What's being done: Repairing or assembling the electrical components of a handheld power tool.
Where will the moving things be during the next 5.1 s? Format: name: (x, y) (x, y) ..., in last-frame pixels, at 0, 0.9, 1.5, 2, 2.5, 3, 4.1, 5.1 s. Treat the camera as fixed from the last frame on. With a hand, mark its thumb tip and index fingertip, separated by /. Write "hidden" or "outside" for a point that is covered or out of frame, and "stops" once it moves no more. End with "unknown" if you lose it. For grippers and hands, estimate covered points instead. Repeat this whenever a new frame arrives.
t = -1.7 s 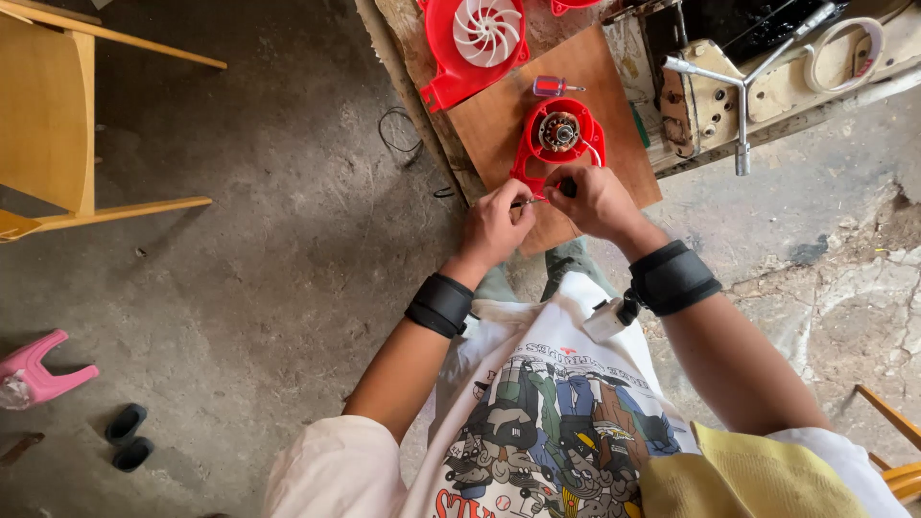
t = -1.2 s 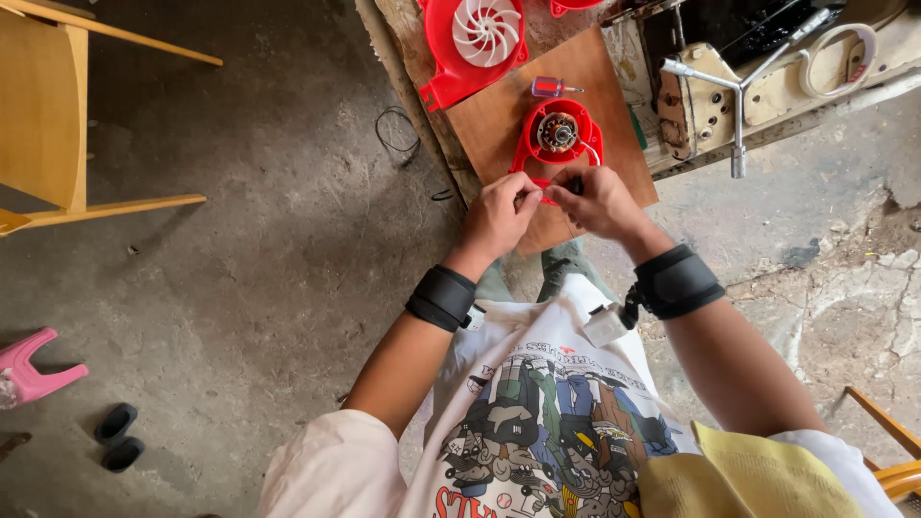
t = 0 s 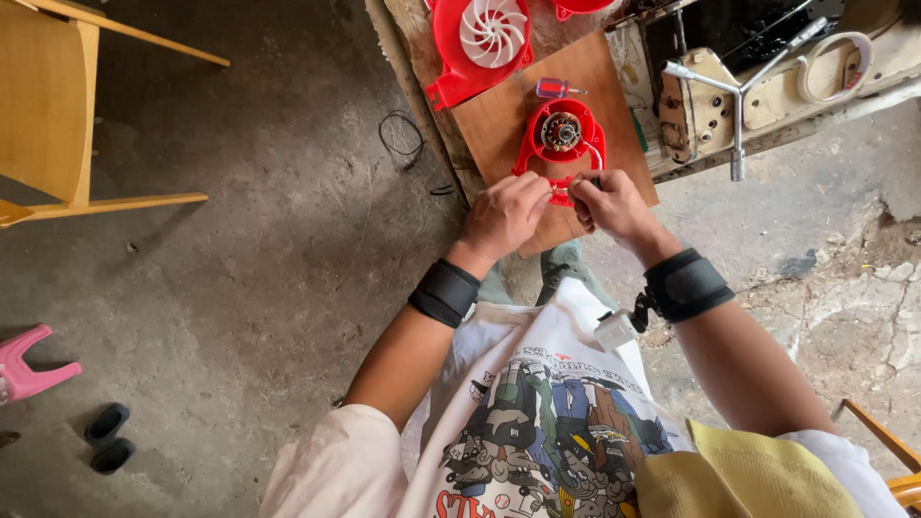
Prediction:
small black trigger switch: (589, 187) (591, 191) (599, 176) (598, 179) (589, 178) (603, 185) (572, 171) (556, 144)
left hand: (549, 195)/(543, 192) (554, 196)/(545, 191) (556, 183)/(553, 181) (563, 189)/(559, 188) (569, 192)/(565, 189) (566, 189)/(560, 183) (560, 166)/(567, 173) (545, 141)/(551, 149)
right hand: (574, 185)/(574, 202) (567, 188)/(571, 203) (596, 192)/(596, 164) (607, 187)/(600, 155) (607, 179)/(595, 153) (601, 195)/(596, 168) (580, 188)/(589, 149) (552, 167)/(566, 158)

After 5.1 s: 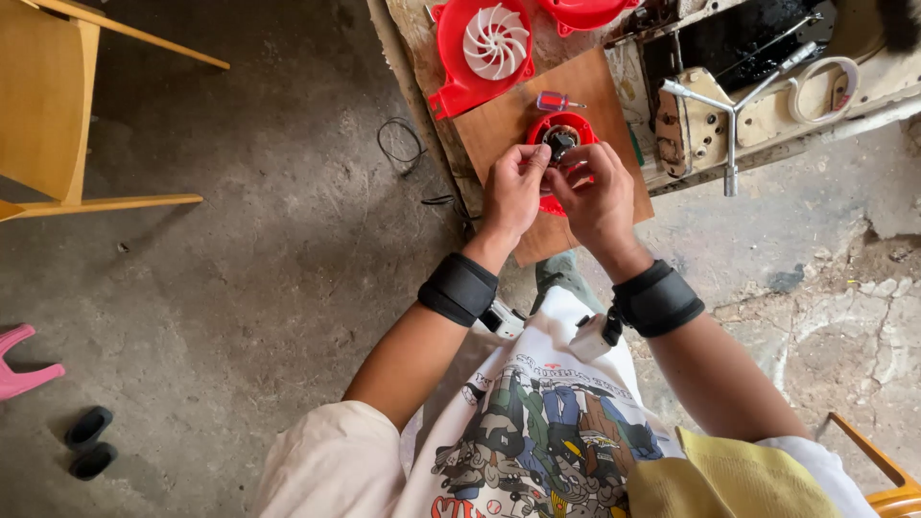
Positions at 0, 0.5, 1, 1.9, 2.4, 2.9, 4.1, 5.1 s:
small black trigger switch: (555, 148) (525, 139) (550, 170) (536, 162) (542, 164) (543, 165) (547, 169) (536, 175)
black power cord: hidden (534, 186) (531, 192) (545, 191) (546, 197) (543, 201) (545, 201) (518, 237)
left hand: (544, 145)/(550, 153) (519, 140)/(523, 148) (538, 164)/(547, 174) (525, 155)/(532, 160) (533, 161)/(538, 163) (538, 161)/(539, 165) (544, 159)/(546, 163) (553, 173)/(543, 188)
right hand: (551, 171)/(565, 162) (557, 169)/(559, 166) (579, 168)/(579, 162) (568, 164)/(565, 158) (565, 169)/(561, 163) (564, 172)/(573, 164) (562, 179)/(583, 168) (559, 193)/(568, 182)

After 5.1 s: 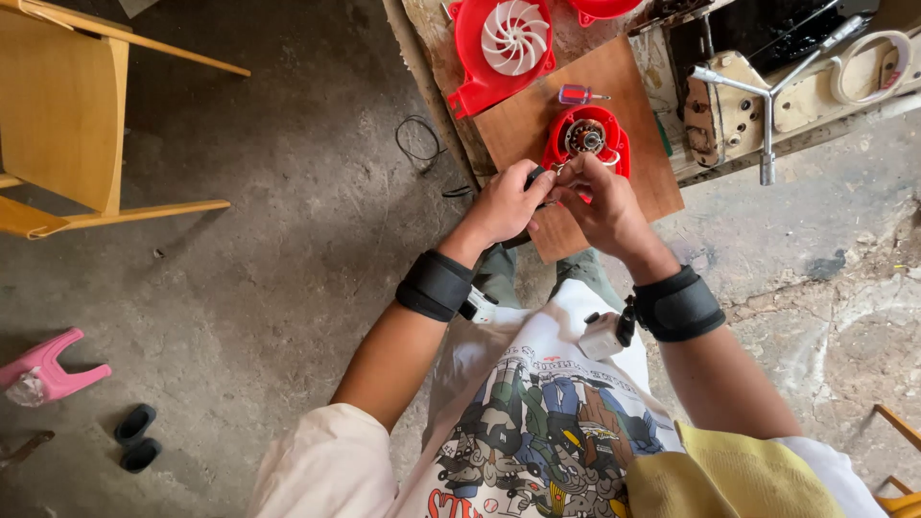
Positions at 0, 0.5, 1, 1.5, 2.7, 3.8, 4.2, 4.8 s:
small black trigger switch: (535, 177) (538, 175) (539, 185) (548, 201) (478, 273) (511, 171) (523, 109) (398, 105)
black power cord: (518, 239) (516, 241) (518, 241) (571, 196) (576, 232) (592, 276) (605, 178) (623, 175)
red motor housing with handle: (584, 152) (584, 152) (584, 152) (584, 152) (573, 186) (556, 188) stops
left hand: (551, 175)/(543, 189) (553, 171)/(553, 179) (567, 199)/(559, 183) (575, 211)/(561, 197) (490, 284)/(487, 273) (552, 214)/(554, 192) (561, 137)/(562, 116) (404, 110)/(399, 94)
right hand: (558, 194)/(566, 183) (564, 187)/(563, 180) (577, 178)/(576, 175) (601, 160)/(597, 154) (683, 144)/(671, 144) (587, 200)/(587, 135) (597, 177)/(596, 171) (578, 196)/(579, 190)

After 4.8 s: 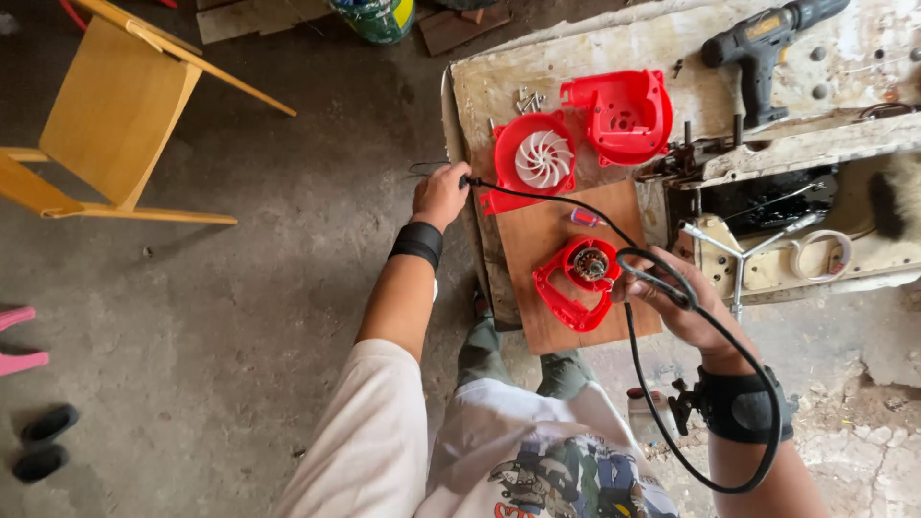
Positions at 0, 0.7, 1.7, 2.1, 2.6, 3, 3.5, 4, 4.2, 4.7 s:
small black trigger switch: (463, 180) (656, 13) (564, 176) (582, 225) (621, 256) (628, 268) (635, 272) stops
black power cord: (662, 281) (677, 126) (604, 129) (614, 147) (632, 151) stops
red motor housing with handle: (578, 281) (582, 272) (618, 257) stops
left hand: (467, 185)/(466, 171) (668, 33)/(650, 14) (571, 182)/(570, 180) (588, 219)/(588, 213) (612, 250)/(616, 241) (628, 260)/(629, 253) (637, 268)/(635, 258) (638, 271)/(635, 262) (640, 271)/(637, 262) (650, 267)/(646, 259)
right hand: (631, 288)/(631, 284) (641, 171)/(643, 172) (686, 235)/(685, 227) (664, 279)/(661, 267) stops

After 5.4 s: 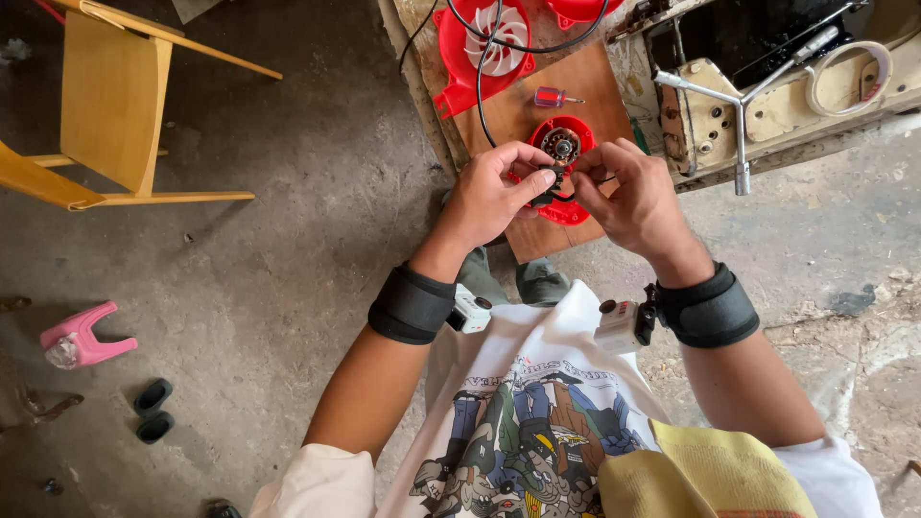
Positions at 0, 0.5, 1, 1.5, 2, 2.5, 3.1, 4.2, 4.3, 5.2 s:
small black trigger switch: (547, 184) (541, 184) (544, 180) (545, 173) (541, 208) (537, 198) (532, 184) hidden hidden (516, 171)
left hand: (547, 173)/(550, 164) (542, 175)/(554, 166) (558, 185)/(556, 167) (552, 186)/(565, 166) (555, 176)/(554, 177) (555, 183)/(557, 169) (554, 177)/(550, 176) (559, 181)/(550, 170) (557, 182)/(549, 170) (535, 178)/(531, 163)

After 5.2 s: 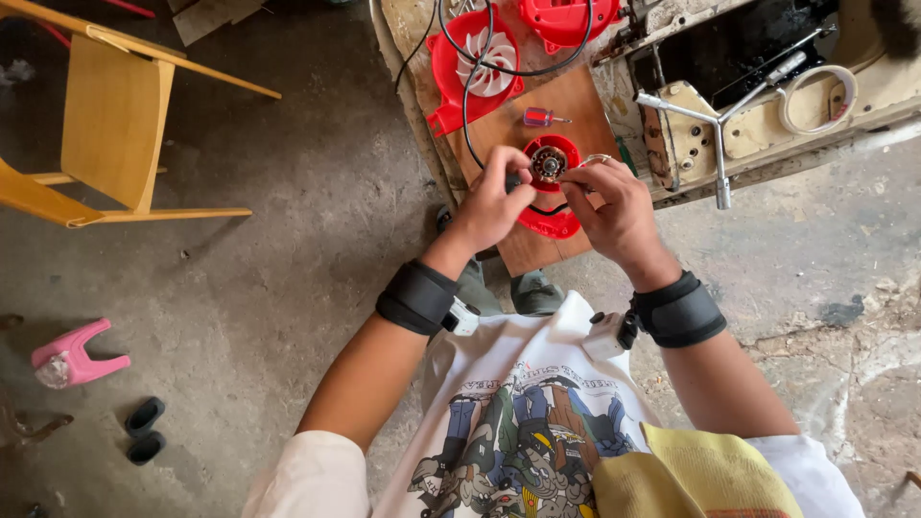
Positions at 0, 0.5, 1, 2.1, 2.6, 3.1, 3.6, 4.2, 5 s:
small black trigger switch: (512, 180) (528, 188) hidden (539, 191) (544, 186) (546, 185) stops
left hand: (530, 187)/(526, 172) (550, 190)/(553, 176) (551, 191)/(548, 180) (542, 207)/(555, 178) (545, 203)/(552, 175) (549, 202)/(553, 172) (550, 202)/(550, 174) (552, 200)/(551, 171) (558, 202)/(555, 173)

